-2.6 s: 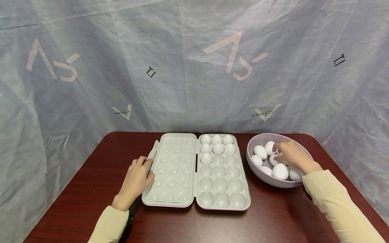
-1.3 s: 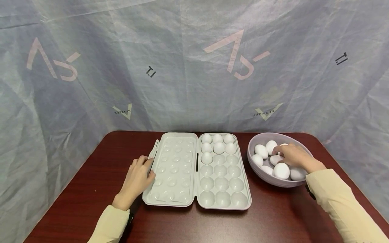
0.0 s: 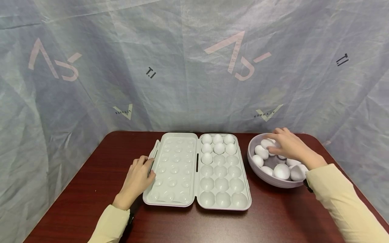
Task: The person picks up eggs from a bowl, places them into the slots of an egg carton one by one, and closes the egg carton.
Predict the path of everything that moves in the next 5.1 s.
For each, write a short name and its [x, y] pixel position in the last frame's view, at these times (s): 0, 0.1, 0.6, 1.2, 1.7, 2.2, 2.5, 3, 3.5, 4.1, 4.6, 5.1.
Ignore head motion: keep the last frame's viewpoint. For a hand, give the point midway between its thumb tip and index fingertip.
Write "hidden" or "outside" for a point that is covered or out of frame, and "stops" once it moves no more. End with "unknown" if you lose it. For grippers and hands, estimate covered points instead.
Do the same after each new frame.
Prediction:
white egg: [267, 144] [263, 143] [245, 148] [231, 154] [224, 157] [220, 159] stops
right hand: [266, 145] [263, 144] [243, 148] [229, 155] [222, 158] [219, 161] [218, 162] [219, 161] [217, 161] [216, 159] [221, 154] [235, 150]

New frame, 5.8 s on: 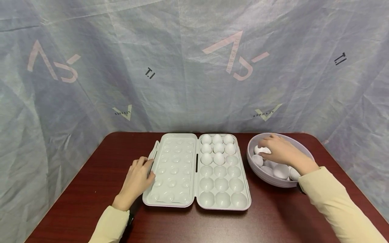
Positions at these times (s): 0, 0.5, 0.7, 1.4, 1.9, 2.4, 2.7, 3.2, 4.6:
white egg: [281, 171] [281, 171] [281, 171] [280, 172] [281, 170] [279, 165] [275, 160] [265, 151] [232, 157]
right hand: [260, 153] [271, 160] [272, 163] [277, 171] [277, 172] [276, 167] [273, 161] [263, 152] [232, 157]

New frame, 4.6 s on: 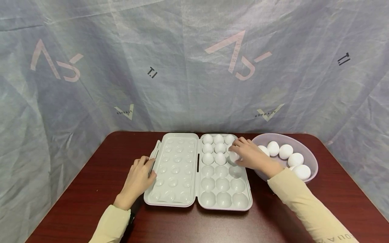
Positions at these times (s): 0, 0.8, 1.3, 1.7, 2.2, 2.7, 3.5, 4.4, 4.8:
right hand: [233, 157] [232, 162] [231, 161] [231, 161] [232, 159] [241, 154] [261, 158] [261, 161] [261, 161]

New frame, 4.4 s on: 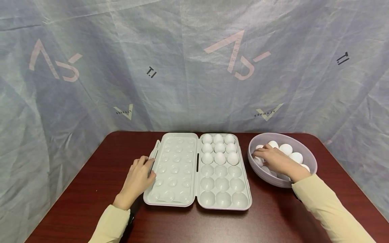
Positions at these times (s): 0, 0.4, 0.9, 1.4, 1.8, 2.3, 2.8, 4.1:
white egg: [258, 161] [258, 160] [257, 159] [257, 158] [257, 157] [259, 155] [260, 152] [226, 160]
right hand: [261, 161] [260, 160] [257, 161] [257, 159] [257, 158] [257, 158] [260, 153] [226, 162]

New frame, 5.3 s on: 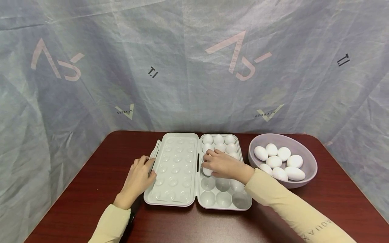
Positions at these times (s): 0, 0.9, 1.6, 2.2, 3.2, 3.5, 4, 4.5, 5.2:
right hand: [209, 172] [207, 173] [207, 173] [210, 167] [254, 151] [266, 153] [274, 161] [271, 163] [271, 164]

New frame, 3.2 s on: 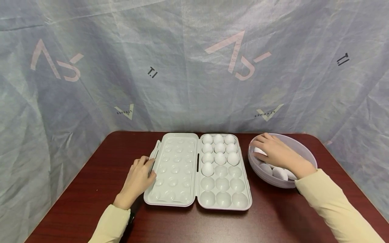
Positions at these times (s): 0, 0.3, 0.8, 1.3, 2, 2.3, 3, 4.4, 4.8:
white egg: [273, 161] [273, 161] [273, 161] [271, 162] [271, 162] [272, 162] [272, 158] [240, 151] [230, 160]
right hand: [253, 151] [266, 153] [274, 161] [271, 163] [271, 164] [271, 163] [271, 159] [239, 151] [229, 159]

